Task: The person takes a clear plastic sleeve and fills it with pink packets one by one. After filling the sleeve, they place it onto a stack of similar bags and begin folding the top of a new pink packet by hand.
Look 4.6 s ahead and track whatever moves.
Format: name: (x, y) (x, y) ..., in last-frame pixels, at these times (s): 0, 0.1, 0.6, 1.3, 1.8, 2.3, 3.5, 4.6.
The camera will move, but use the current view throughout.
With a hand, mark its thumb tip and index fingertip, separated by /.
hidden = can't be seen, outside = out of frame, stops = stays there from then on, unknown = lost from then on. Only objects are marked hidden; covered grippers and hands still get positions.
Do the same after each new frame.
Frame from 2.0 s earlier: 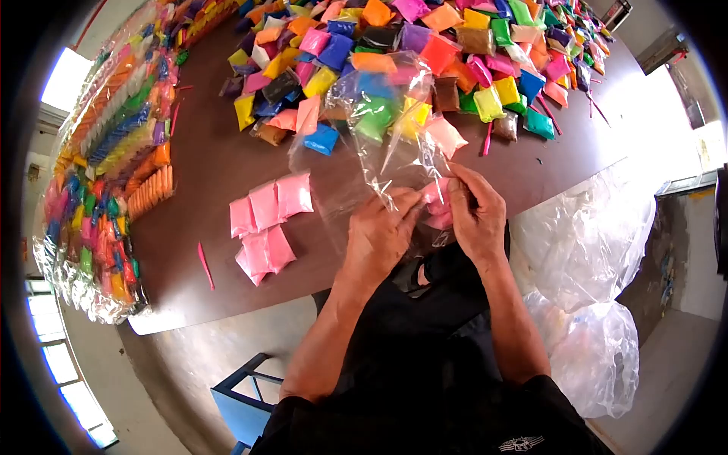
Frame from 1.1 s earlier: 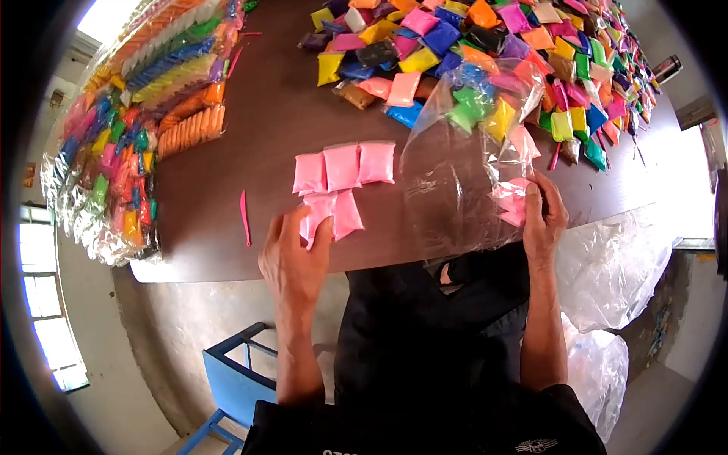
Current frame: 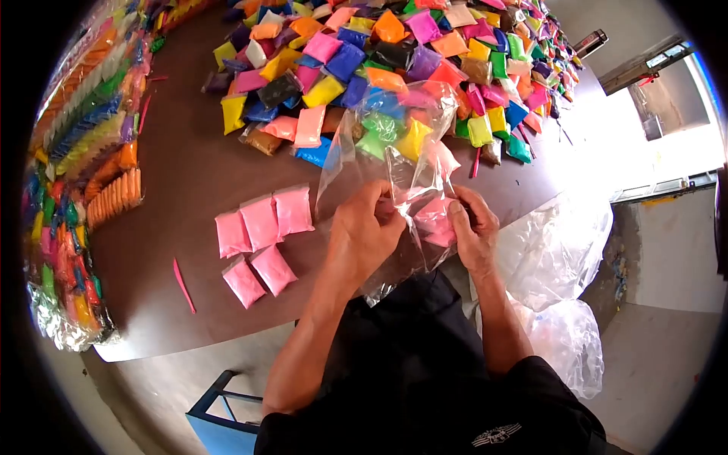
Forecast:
pink packet: (389, 208) (413, 210) (443, 198) (432, 198) (429, 200) (427, 201) hidden hidden
pink packet: (243, 282) (243, 282) (243, 282) (243, 282) (247, 290) (267, 311) (423, 196) (426, 198)
pink packet: (273, 270) (273, 270) (273, 270) (273, 270) (273, 270) (273, 270) (273, 270) (306, 297)
left hand: (401, 209)/(391, 194) (417, 205)/(412, 191) (427, 203)/(431, 192) (406, 227)/(404, 205) (247, 294)/(226, 277) (270, 309)/(253, 293) (412, 201)/(419, 187) (300, 291)/(285, 281)

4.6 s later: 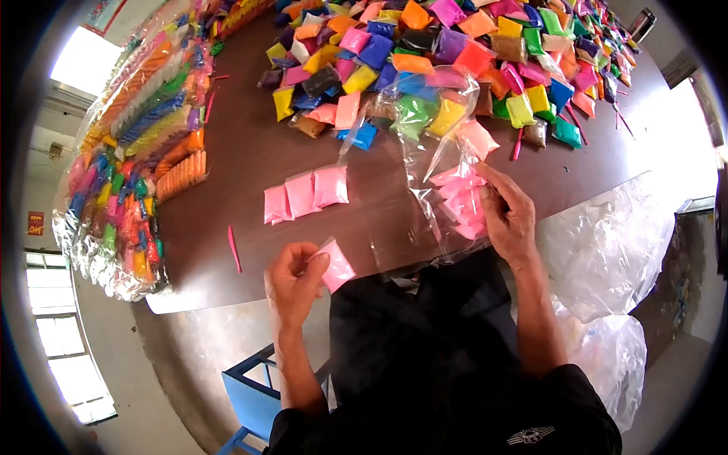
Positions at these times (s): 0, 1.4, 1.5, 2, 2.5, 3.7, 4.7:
clear plastic sleeve: (430, 176) (431, 164) (433, 164) (428, 166) (429, 159) (428, 162) (437, 162)
pink packet: (333, 265) (451, 162) (451, 162) (444, 155) (442, 159) (446, 158) hidden
pink packet: (331, 185) (331, 185) (331, 185) (331, 185) (331, 185) (331, 185) (430, 143)
left hand: (326, 257)/(316, 247) (371, 116)/(377, 71) (390, 106)/(399, 63) (366, 93)/(360, 80) (423, 174)/(421, 151) (399, 186)/(396, 169) (428, 155)/(420, 141)
right hand: (484, 191)/(480, 170) (478, 189)/(472, 153) (477, 189)/(472, 153) (476, 187)/(471, 150) (471, 189)/(476, 148) (482, 183)/(479, 148) (483, 179)/(483, 146)

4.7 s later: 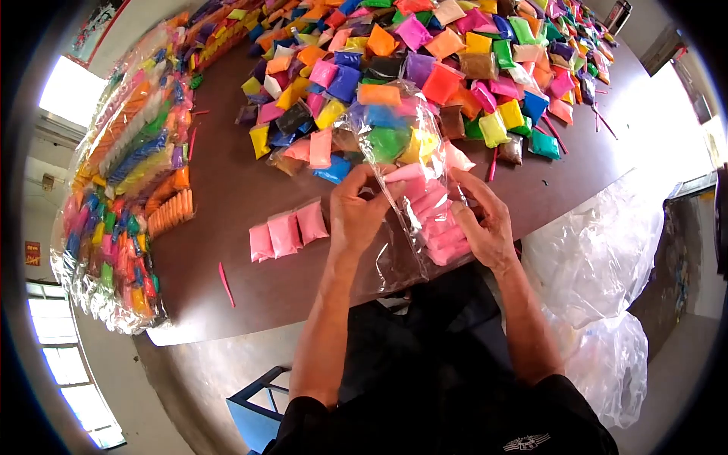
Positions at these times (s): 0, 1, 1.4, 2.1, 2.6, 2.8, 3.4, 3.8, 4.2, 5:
clear plastic sleeve: (409, 193) (408, 213) (402, 218) (403, 215) (413, 209) (413, 207) (411, 217) (406, 221) (410, 221) (417, 212)
pink packet: (403, 174) (421, 200) (422, 199) (421, 200) hidden hidden hidden hidden hidden hidden
pink packet: (312, 222) (312, 222) (315, 220) (365, 200) (414, 186) (423, 186) (417, 198) (417, 198) (418, 199) hidden
pink packet: (284, 233) (284, 233) (284, 233) (284, 233) (284, 233) (284, 233) (284, 233) (283, 234) (342, 203) (418, 185)
left hand: (401, 188)/(392, 174) (395, 221)/(402, 199) (304, 219)/(304, 198) (353, 211)/(346, 197) (395, 197)/(399, 180) (399, 199)/(404, 182) (374, 222)/(371, 200) (271, 241)/(270, 214) (323, 216)/(319, 201) (394, 195)/(403, 179)
right hand: (456, 206)/(455, 173) (444, 220)/(440, 192) (447, 219)/(442, 191) (446, 220)/(442, 186) (447, 219)/(444, 178) (449, 220)/(443, 179) (447, 227)/(436, 193) (449, 227)/(438, 194) (447, 226)/(439, 191) (450, 225)/(441, 181)

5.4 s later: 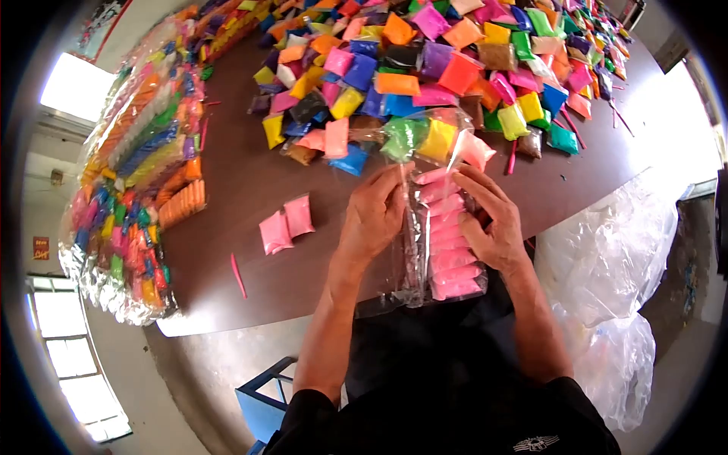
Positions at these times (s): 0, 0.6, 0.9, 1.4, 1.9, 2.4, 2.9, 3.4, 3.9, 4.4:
clear plastic sleeve: (430, 210) (425, 215) (428, 212) (423, 219) (399, 238) (401, 242) (392, 248) (393, 251) (401, 242) (399, 241)
pink packet: (298, 215) (303, 213) (364, 181) (415, 177) (386, 190) (390, 192) (389, 193) (387, 194) hidden hidden
pink packet: (275, 232) (275, 232) (275, 232) (275, 232) (275, 232) (275, 232) (275, 231) (299, 248) (369, 190) (374, 188)
left hand: (400, 187)/(407, 170) (298, 216)/(297, 192) (355, 190)/(344, 180) (398, 197)/(389, 180) (369, 212)/(366, 196) (369, 219)/(368, 203) (267, 233)/(254, 221) (298, 253)/(288, 242) (358, 208)/(350, 196) (356, 209)/(354, 191)
right hand: (468, 217)/(458, 178) (470, 217)/(460, 180) (470, 215)/(466, 167) (454, 217)/(446, 166) (422, 213)/(410, 176) (420, 211)/(410, 179) (421, 210)/(411, 177) (421, 210)/(409, 178) (421, 211)/(411, 179) (407, 197)/(408, 153)

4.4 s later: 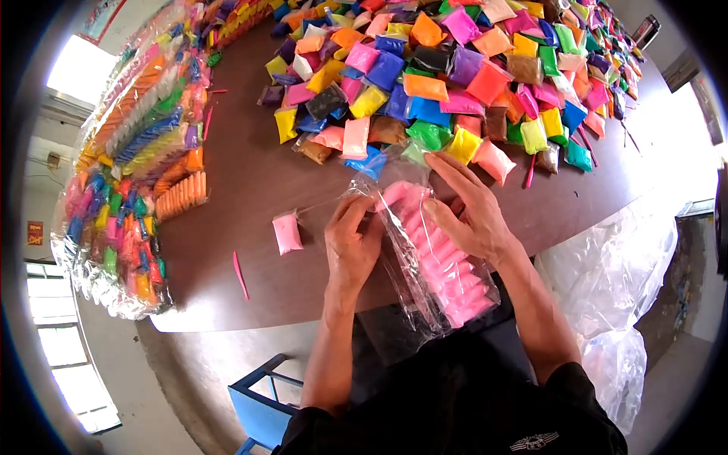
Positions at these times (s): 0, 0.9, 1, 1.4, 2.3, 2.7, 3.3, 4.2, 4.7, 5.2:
clear plastic sleeve: (419, 250) (416, 241) (417, 240) (418, 242) (416, 254) (413, 255) (412, 251) (412, 249) (406, 245) (401, 245)
pink packet: (394, 193) (409, 187) (410, 185) (407, 185) (397, 186) (396, 188) (392, 183) hidden hidden hidden
pink packet: (287, 232) (287, 232) (287, 232) (287, 232) (287, 233) (289, 249) (356, 197) (381, 187) (391, 178) (385, 176)
left hand: (374, 214)/(374, 196) (392, 199)/(399, 178) (391, 201)/(399, 181) (385, 199)/(384, 176) (281, 234)/(270, 220) (284, 259)/(275, 248) (349, 211)/(340, 206) (368, 208)/(368, 199) (364, 202)/(366, 187) (356, 202)/(362, 185)
right hand: (431, 207)/(434, 161) (430, 199)/(423, 158) (430, 197)/(422, 158) (432, 198)/(426, 158) (432, 200)/(427, 165) (431, 201)/(428, 167) (432, 199)/(425, 168) (437, 201)/(425, 167) (433, 194)/(427, 156) (412, 211)/(405, 172)

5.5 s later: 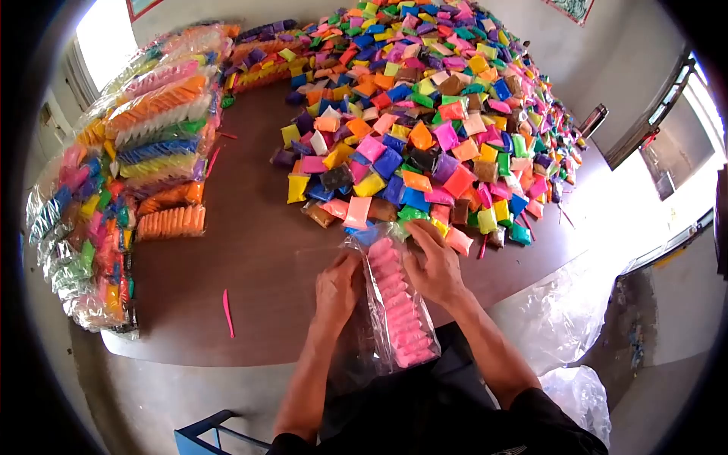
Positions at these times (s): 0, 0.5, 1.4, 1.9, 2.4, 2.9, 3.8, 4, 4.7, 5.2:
clear plastic sleeve: (387, 298) (385, 304) (387, 296) (396, 304) (367, 304) (377, 300) (371, 314) (370, 307) (371, 298) (375, 297)
left hand: (357, 265)/(362, 254) (358, 257)/(358, 256) (355, 264)/(355, 252) (366, 357)/(352, 343) (309, 312)/(300, 300) (393, 310)/(369, 285) (357, 343)/(340, 319) (351, 329)/(336, 306) (396, 299)/(382, 282) (416, 285)/(403, 264)
right hand: (404, 252)/(406, 225) (355, 231)/(356, 231) (370, 221)/(369, 225) (410, 226)/(410, 225) (430, 256)/(431, 251) (434, 300)/(446, 267) (415, 328)/(427, 277) (412, 320)/(428, 274) stops

